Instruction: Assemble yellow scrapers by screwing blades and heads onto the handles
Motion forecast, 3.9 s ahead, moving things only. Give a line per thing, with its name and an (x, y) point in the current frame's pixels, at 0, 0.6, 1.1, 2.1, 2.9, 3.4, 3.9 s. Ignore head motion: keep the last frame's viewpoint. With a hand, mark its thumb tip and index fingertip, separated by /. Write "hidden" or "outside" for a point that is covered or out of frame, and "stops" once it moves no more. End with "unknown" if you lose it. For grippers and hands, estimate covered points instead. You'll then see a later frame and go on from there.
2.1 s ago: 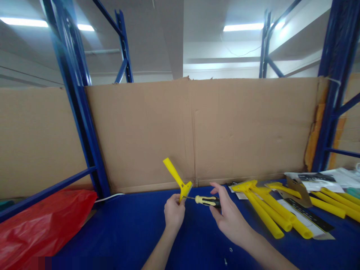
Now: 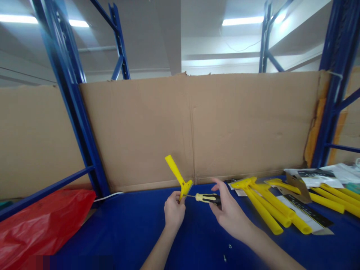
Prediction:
yellow and black screwdriver: (204, 198) (207, 200) (205, 203) (204, 197) (206, 197) (205, 198) (211, 206)
right hand: (213, 199)/(210, 180) (216, 189)/(213, 189) (211, 199)/(210, 188) (212, 197)/(212, 185) (214, 197)/(211, 197) (211, 197)/(209, 195) (217, 211)/(215, 211)

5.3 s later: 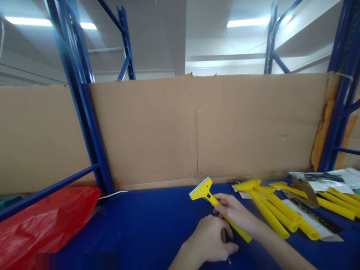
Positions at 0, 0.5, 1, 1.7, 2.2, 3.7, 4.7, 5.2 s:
left hand: (234, 247)/(235, 240) (233, 249)/(236, 246) (236, 254)/(241, 251) (219, 208)/(219, 210) (199, 191)/(201, 192) (201, 194)/(203, 195) (204, 197)/(199, 193) (204, 195)/(199, 190)
right hand: (215, 206)/(209, 200) (214, 208)/(208, 201) (214, 212)/(208, 206) (214, 208)/(207, 201) (211, 214)/(202, 204) (216, 214)/(209, 217) (217, 217)/(205, 215) (215, 216)/(205, 214)

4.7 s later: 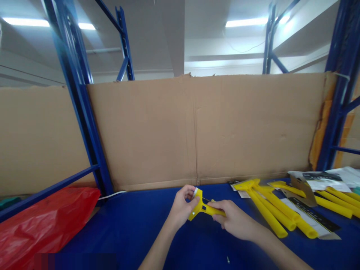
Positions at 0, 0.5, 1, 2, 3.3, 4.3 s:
yellow scraper: (214, 211) (214, 210) (218, 207) (185, 180) (200, 184) (195, 181)
left hand: (203, 196)/(198, 193) (203, 195)/(198, 190) (198, 204)/(206, 188) (196, 193)/(194, 193) (214, 204)/(212, 203) (210, 199)/(209, 197)
right hand: (216, 216)/(204, 214) (214, 216)/(204, 213) (215, 207)/(207, 200) (231, 256)/(229, 247) (214, 201)/(211, 207) (215, 194)/(217, 194)

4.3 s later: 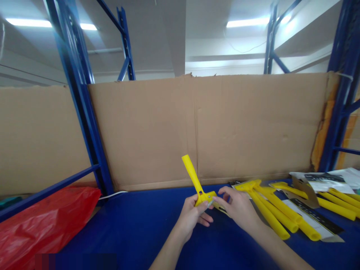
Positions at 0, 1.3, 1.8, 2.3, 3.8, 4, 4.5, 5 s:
yellow scraper: (196, 181) (179, 184) (179, 184) (181, 184) (182, 184) (184, 184) (185, 183) (182, 183)
yellow and black screwdriver: (218, 207) (214, 195) (214, 197) (215, 196) (213, 195) (215, 194) (216, 196) (212, 199)
left hand: (211, 200)/(210, 198) (192, 197)/(190, 194) (191, 198)/(190, 194) (193, 197)/(191, 195) (190, 200)/(191, 195) stops
right hand: (215, 195)/(218, 195) (221, 196)/(214, 194) (220, 197)/(214, 196) (221, 196)/(214, 195) (221, 192)/(219, 183) (223, 190)/(220, 184) (224, 187)/(222, 182) (221, 194)/(219, 184)

